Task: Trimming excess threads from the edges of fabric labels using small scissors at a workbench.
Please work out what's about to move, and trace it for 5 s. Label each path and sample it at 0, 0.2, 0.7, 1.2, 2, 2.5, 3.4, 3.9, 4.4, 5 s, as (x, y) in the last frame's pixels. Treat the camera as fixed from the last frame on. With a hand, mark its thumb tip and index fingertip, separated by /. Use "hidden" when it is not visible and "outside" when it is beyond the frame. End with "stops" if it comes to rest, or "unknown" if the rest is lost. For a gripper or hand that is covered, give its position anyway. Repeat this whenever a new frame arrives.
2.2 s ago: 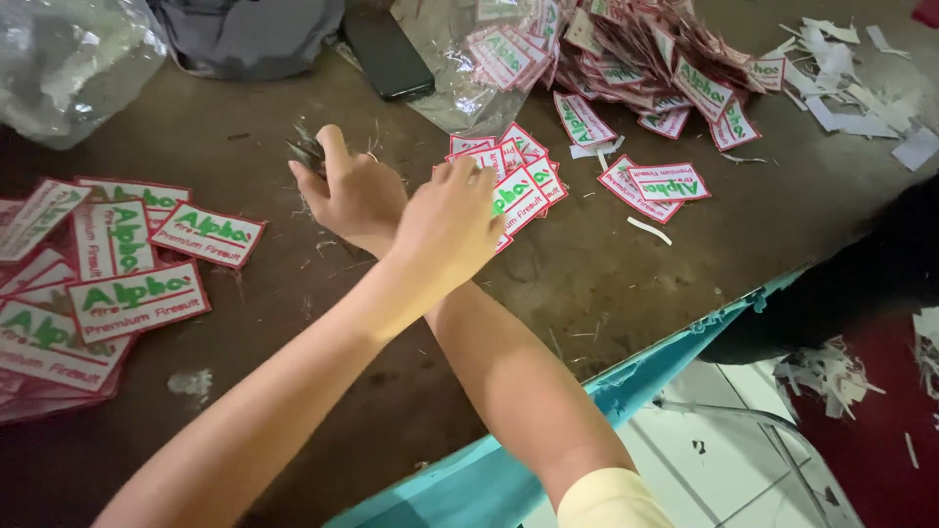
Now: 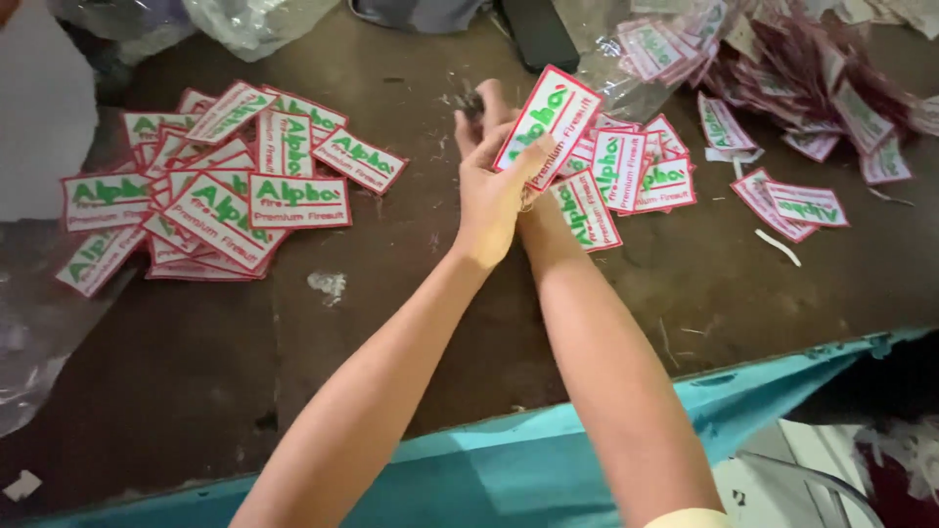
small thread snips with yellow handle: (471, 103) (502, 99) (523, 85) (547, 70) (548, 71) (555, 76) (551, 84) (555, 82) (521, 86) (468, 107)
red-edged white Alpha fabric label: (547, 128) (549, 129) (505, 100) (486, 100) (493, 105) (493, 105) (441, 522) hidden hidden (386, 165)
left hand: (553, 143)/(546, 136) (548, 146)/(531, 164) (499, 115)/(496, 152) (473, 107)/(493, 136) (475, 111)/(507, 134) (475, 109)/(511, 135) outside unknown
right hand: (538, 131)/(514, 128) (479, 101)/(501, 108) (532, 90)/(538, 92) (532, 65)/(528, 88) (532, 69)/(528, 95) (543, 69)/(538, 99) (541, 70)/(535, 96) (541, 69)/(536, 91) (501, 85)/(511, 97) (451, 101)/(448, 106)

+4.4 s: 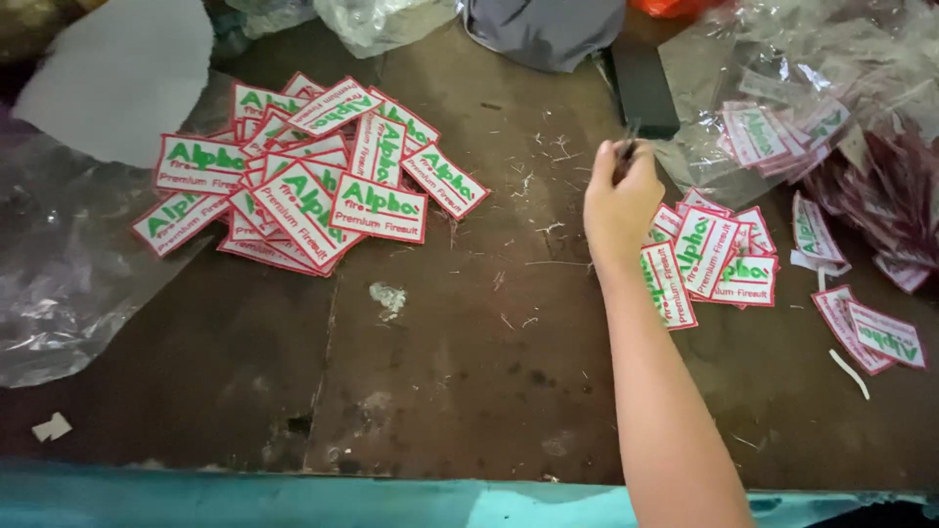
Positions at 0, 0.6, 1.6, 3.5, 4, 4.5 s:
small thread snips with yellow handle: (627, 148) (573, 162) (479, 194) hidden hidden hidden
red-edged white Alpha fabric label: hidden (481, 202) (470, 189) (474, 178) (478, 187) (455, 182)
right hand: (606, 143)/(611, 156) (559, 152)/(552, 155) (494, 190)/(491, 193) unknown

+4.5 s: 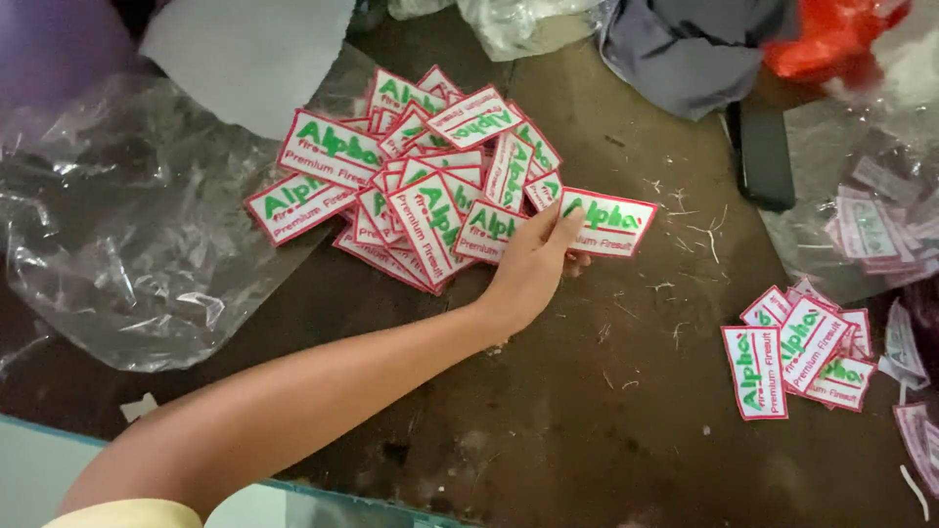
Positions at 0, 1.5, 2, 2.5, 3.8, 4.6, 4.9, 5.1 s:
small thread snips with yellow handle: hidden (627, 240) (626, 238) (636, 239) (623, 244) (625, 238) (643, 233) (648, 229)
red-edged white Alpha fabric label: (603, 223) (596, 220) (597, 230) (595, 234) (582, 248) (588, 245) (588, 244) (594, 233)
left hand: (583, 216)/(589, 240) (571, 213)/(580, 222) (580, 219)/(588, 222) (582, 226)/(581, 216) (587, 219)/(587, 216) (585, 215)/(587, 208) (583, 215)/(584, 205) (568, 213)/(577, 207)
right hand: (560, 418)/(603, 404) (611, 244)/(640, 240) (609, 241)/(630, 247) (625, 236)/(636, 248) (615, 246)/(626, 251) (618, 245)/(630, 242) (639, 236)/(647, 242) (629, 241)/(654, 231)

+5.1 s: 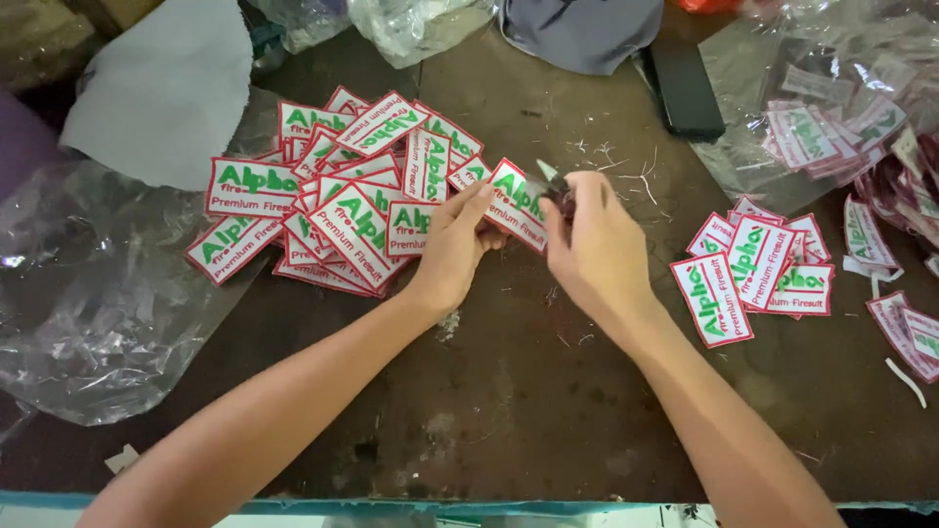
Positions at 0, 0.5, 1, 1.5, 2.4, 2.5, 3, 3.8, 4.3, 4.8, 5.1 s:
small thread snips with yellow handle: (558, 188) (540, 201) (553, 189) (556, 191) (591, 192) (588, 200) (632, 177) (613, 191) (611, 201) (585, 209) (561, 211)
red-edged white Alpha fabric label: (521, 205) (534, 200) (539, 205) (538, 202) (549, 208) (549, 213) (596, 201) (572, 213) (570, 216) (560, 232) (544, 228)
left hand: (489, 192)/(501, 184) (507, 199)/(522, 190) (508, 202)/(517, 188) (508, 199)/(516, 181) (514, 207)/(522, 182) (515, 207)/(523, 192) (563, 282)/(563, 285) (532, 214)/(526, 187) (535, 228)/(537, 228) (523, 214)/(526, 213) (514, 206)/(516, 205)
right hand: (542, 204)/(566, 189) (533, 215)/(553, 213) (543, 204)/(564, 199) (549, 203)/(569, 200) (551, 199)/(569, 182) (549, 204)/(563, 203) (590, 183)/(602, 191) (580, 194)/(598, 200) (583, 202)/(599, 203) (571, 224)/(588, 205) (547, 231)/(570, 215)

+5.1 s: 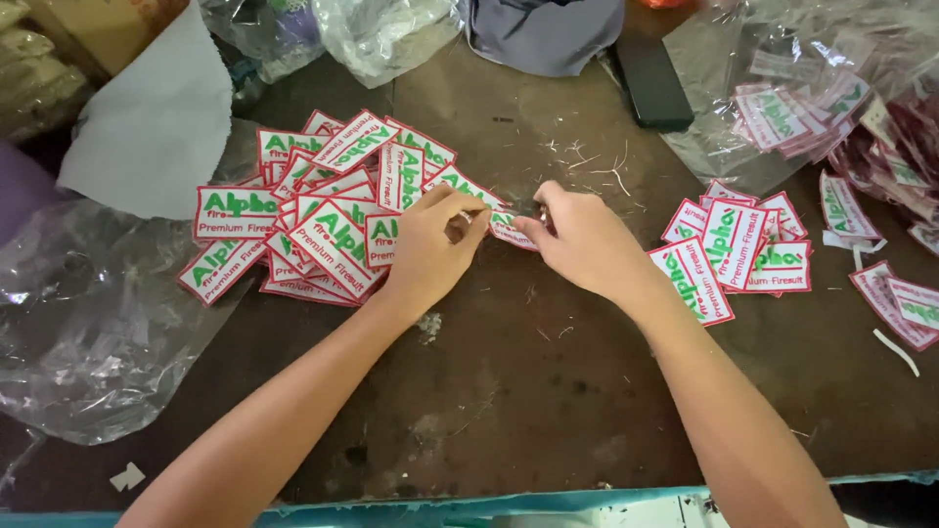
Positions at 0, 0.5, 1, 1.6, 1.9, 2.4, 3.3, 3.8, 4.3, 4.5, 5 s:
small thread snips with yellow handle: (531, 211) (509, 226) (502, 223) (503, 215) (494, 222) (519, 199) (607, 154) (562, 187) (622, 171) (651, 164) (619, 154)
red-edged white Alpha fabric label: (516, 229) (503, 226) (521, 216) (523, 208) (521, 214) (505, 211) (542, 183) (482, 191) (469, 183) (471, 182) (480, 199)
left hand: (485, 210)/(487, 209) (481, 212)/(486, 210) (475, 199)/(483, 199) (472, 198)/(482, 200) (471, 197)/(479, 200) (466, 191)/(473, 195) (504, 252)/(506, 278) (453, 199)/(462, 200) (441, 193)/(452, 207) (440, 193)/(453, 206) (456, 204)/(455, 201)
right hand: (519, 231)/(542, 215) (504, 244)/(526, 246) (496, 238)/(522, 237) (497, 231)/(520, 234) (492, 237)/(514, 235) (511, 212)/(536, 205) (561, 164)/(574, 152) (528, 210)/(531, 201) (626, 126)/(587, 144) (655, 115)/(612, 156) (586, 168)/(596, 146)

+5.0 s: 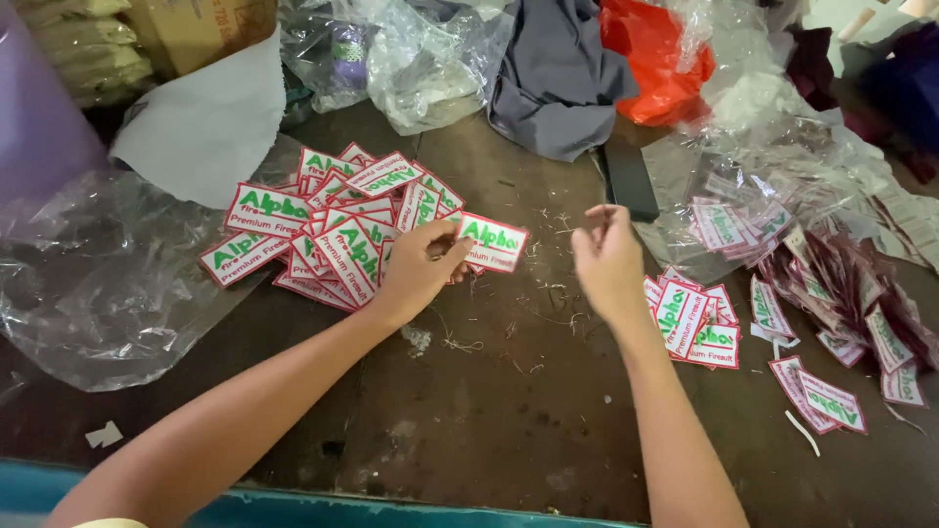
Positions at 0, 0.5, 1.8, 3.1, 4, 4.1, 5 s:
small thread snips with yellow handle: (603, 229) (494, 244) (499, 245) (489, 251) stops
red-edged white Alpha fabric label: (487, 242) (492, 218) (492, 212) (502, 225) (498, 235) stops
left hand: (467, 242)/(465, 240) (469, 241)/(461, 220) (467, 238)/(468, 223) stops
right hand: (576, 235)/(586, 219) (507, 271)/(509, 243) (500, 263)/(511, 259) (494, 272)/(504, 267) stops

